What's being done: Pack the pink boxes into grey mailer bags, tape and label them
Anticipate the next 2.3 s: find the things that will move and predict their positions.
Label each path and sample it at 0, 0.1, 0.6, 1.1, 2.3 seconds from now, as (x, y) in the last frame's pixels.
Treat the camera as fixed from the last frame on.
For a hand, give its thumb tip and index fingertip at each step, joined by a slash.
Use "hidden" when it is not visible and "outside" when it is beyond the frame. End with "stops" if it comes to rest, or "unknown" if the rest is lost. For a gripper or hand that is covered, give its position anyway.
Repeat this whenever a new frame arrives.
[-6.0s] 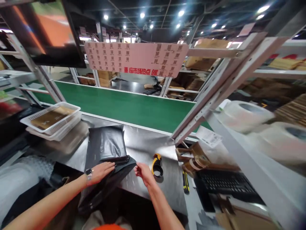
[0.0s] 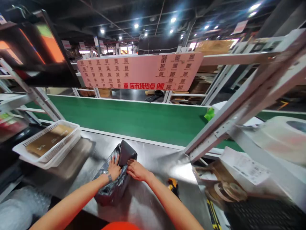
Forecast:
grey mailer bag: (115, 174) (114, 175) (115, 174) (115, 177) (122, 183)
left hand: (119, 168)/(120, 168) (120, 171)/(121, 165) (131, 182)/(124, 171) (130, 181)/(129, 168) (118, 186)/(118, 167)
right hand: (126, 173)/(126, 173) (127, 173)/(128, 175) (133, 166)/(132, 170) (110, 158)/(111, 150) (138, 173)/(144, 165)

